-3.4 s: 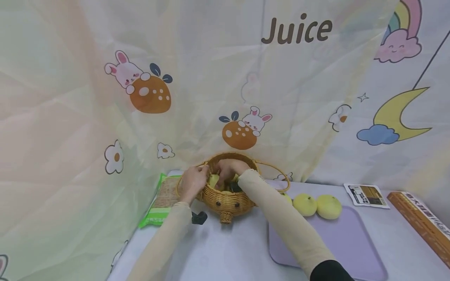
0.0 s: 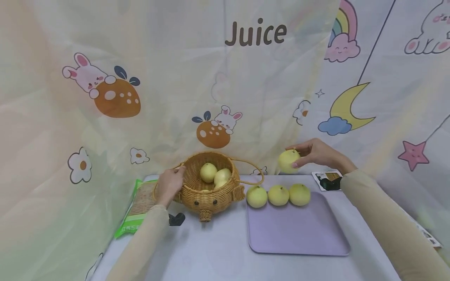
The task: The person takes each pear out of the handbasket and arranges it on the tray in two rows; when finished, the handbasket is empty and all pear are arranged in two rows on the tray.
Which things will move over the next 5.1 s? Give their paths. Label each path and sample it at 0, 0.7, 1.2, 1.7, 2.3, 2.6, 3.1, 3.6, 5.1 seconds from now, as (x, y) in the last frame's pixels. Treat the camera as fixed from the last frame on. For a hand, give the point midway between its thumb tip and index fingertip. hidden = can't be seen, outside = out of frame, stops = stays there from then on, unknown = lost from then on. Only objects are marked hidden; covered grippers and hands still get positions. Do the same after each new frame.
yellow pear: (289, 162) (318, 181) (321, 193) stops
right hand: (292, 158) (322, 177) (323, 190) (322, 192) (321, 191) (321, 192) (307, 170) (266, 150) (201, 158)

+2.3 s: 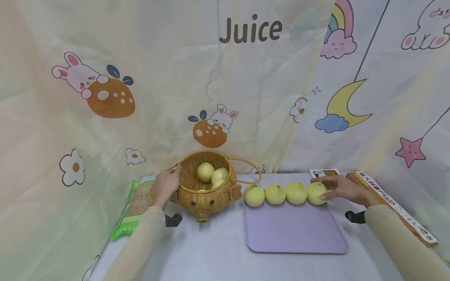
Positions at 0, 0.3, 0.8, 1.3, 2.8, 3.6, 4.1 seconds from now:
right hand: (318, 189) (318, 190) (305, 169) (263, 148) (198, 157) (201, 169) (203, 173)

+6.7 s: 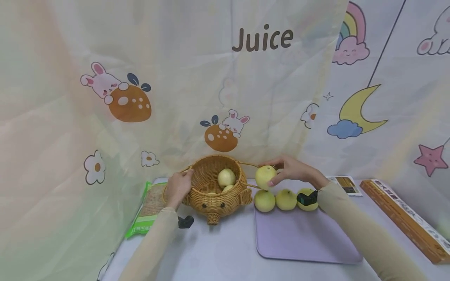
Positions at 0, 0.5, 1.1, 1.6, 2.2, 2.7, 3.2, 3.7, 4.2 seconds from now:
yellow pear: (266, 176) (277, 183) (282, 202) (278, 213) (273, 218) (272, 218) (269, 218) stops
right hand: (265, 176) (277, 182) (282, 202) (279, 213) (273, 220) (273, 220) (271, 220) stops

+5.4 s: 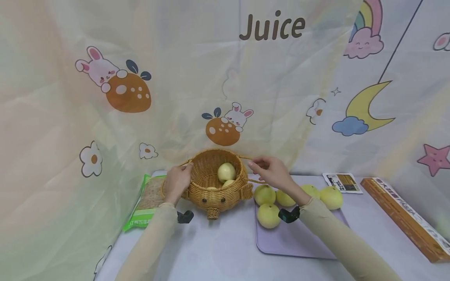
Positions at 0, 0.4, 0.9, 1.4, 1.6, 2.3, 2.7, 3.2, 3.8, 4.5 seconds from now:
yellow pear: (226, 173) (226, 173) (226, 173) (226, 173) (226, 173) (226, 173) (226, 173) (222, 172) (218, 171) (214, 164)
right hand: (250, 165) (231, 156) (216, 153) (215, 159) (215, 163) (215, 166) (217, 171) (222, 177) (219, 174) (211, 165)

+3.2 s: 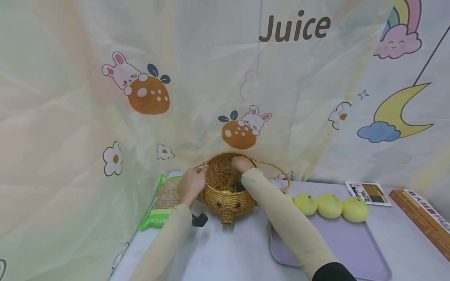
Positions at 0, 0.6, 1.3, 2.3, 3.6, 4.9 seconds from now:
yellow pear: (237, 175) (233, 174) (229, 167) (248, 169) (306, 202) (318, 231)
right hand: (237, 180) (234, 178) (226, 169) (245, 169) (307, 200) (319, 232)

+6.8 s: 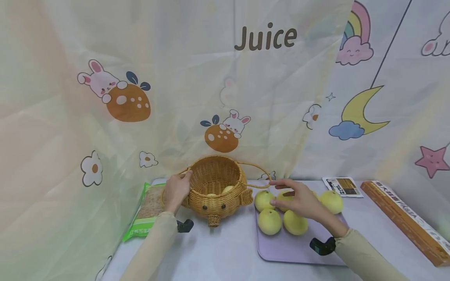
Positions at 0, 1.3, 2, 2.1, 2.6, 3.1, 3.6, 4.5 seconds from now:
right hand: (272, 193) (216, 169) (215, 176) (215, 177) (219, 184) (222, 187) (225, 185) (226, 193)

